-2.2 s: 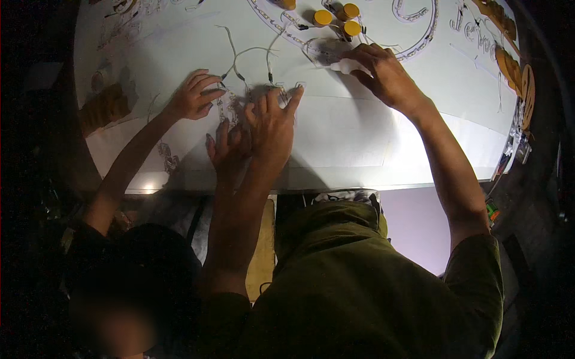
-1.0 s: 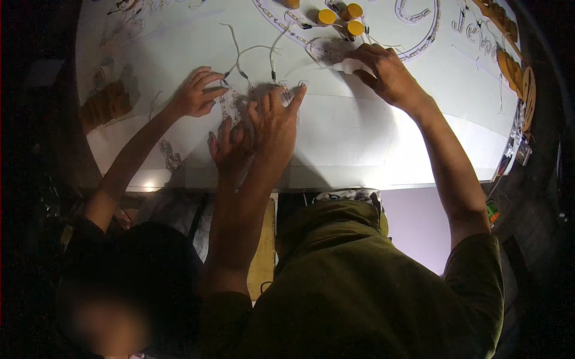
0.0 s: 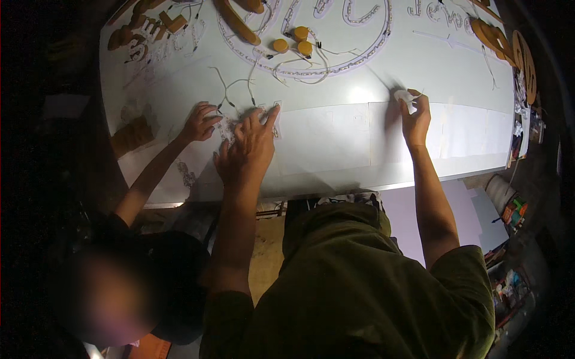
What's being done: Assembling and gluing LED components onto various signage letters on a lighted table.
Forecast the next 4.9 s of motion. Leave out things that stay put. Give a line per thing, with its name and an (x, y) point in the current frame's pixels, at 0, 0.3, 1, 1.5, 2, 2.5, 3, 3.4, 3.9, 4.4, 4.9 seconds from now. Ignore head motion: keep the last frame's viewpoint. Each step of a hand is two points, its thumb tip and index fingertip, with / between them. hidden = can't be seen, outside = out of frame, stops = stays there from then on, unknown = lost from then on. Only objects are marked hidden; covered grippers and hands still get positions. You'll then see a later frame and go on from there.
left hand: (267, 133)/(274, 109) (269, 131)/(274, 106) (275, 133)/(275, 107) (273, 131)/(272, 111) (280, 141)/(274, 122) (291, 176)/(286, 160) (280, 181)/(273, 168) (289, 173)/(276, 157) (250, 148)/(228, 134) (203, 156)/(181, 153) (177, 139)/(165, 141)
right hand: (402, 99)/(409, 90) (400, 105)/(410, 95) (404, 137)/(411, 126) (406, 136)/(413, 126) (402, 145)/(407, 137) (343, 214)/(344, 209) (335, 261)/(337, 259) (391, 232)/(393, 226) (433, 207)/(437, 199) (423, 200)/(425, 191) (404, 205)/(407, 194)

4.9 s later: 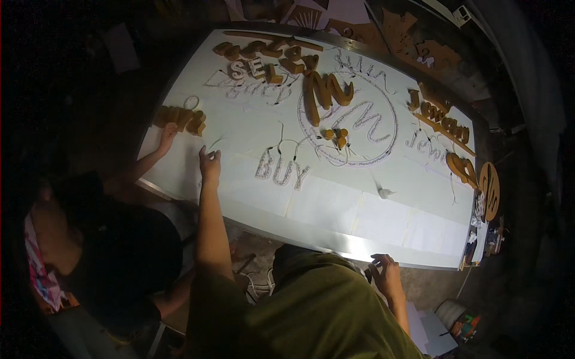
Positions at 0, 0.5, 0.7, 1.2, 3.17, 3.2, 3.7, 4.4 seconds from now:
white LED ampersand with wires: hidden hidden hidden hidden (356, 231) (360, 230) (385, 226) (339, 230)
left hand: (218, 150)/(204, 146) (223, 157)/(213, 152) (222, 157)/(212, 152) (218, 164)/(214, 161) (324, 214)/(324, 196) (323, 210)/(323, 192) (345, 233)/(344, 219) (332, 235)/(331, 222)
right hand: (370, 267)/(374, 258) (361, 265)/(364, 257) (360, 265)/(362, 256) (358, 261)/(359, 252) (359, 241)/(360, 240) (365, 239)/(366, 239) (395, 230)/(395, 232) (355, 232)/(356, 231)

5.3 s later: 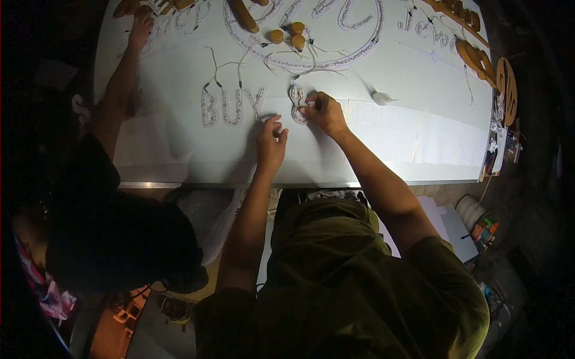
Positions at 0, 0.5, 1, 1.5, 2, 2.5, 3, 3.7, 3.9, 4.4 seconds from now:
left hand: (287, 130)/(279, 116) (295, 125)/(288, 106) stops
right hand: (300, 110)/(309, 102) (320, 107)/(320, 99) (315, 108)/(313, 102) (314, 108)/(313, 104) (316, 107)/(314, 103) (315, 107)/(313, 103) (315, 107)/(314, 104) (308, 120)/(312, 103) stops

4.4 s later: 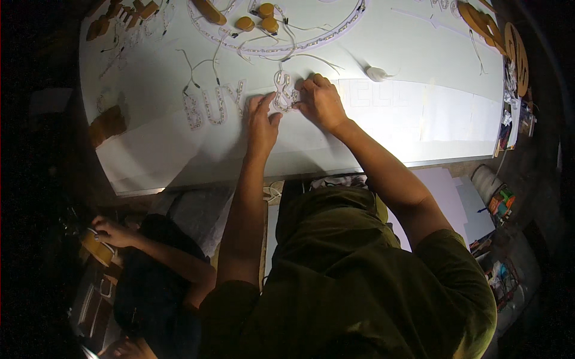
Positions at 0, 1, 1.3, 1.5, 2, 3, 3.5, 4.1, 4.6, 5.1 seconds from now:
small white glue bottle: (376, 74) (376, 74) (376, 74) (376, 74) (376, 74) (376, 74) (376, 74) (360, 74) (348, 70) (339, 69)
left hand: (283, 118)/(274, 94) (285, 114)/(279, 92) (285, 114)/(279, 92) (283, 112)/(279, 91) (283, 113)/(278, 92) (291, 99)/(288, 79) (289, 102)/(285, 81) stops
right hand: (297, 108)/(300, 89) (303, 106)/(303, 87) (303, 106)/(304, 87) (303, 106)/(303, 87) (301, 107)/(302, 86) (300, 108)/(302, 91) (377, 88)/(395, 82) (363, 83)/(360, 69) (353, 78)/(349, 63) (346, 78)/(340, 62)

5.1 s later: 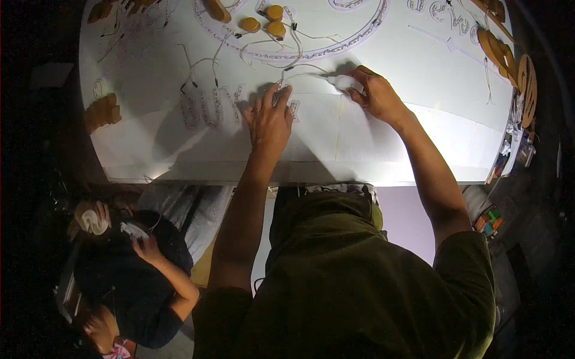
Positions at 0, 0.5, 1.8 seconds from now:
small white glue bottle: (344, 83) (344, 83) (359, 87)
right hand: (349, 93)/(346, 74) (351, 91)/(348, 73) (363, 99)/(360, 81)

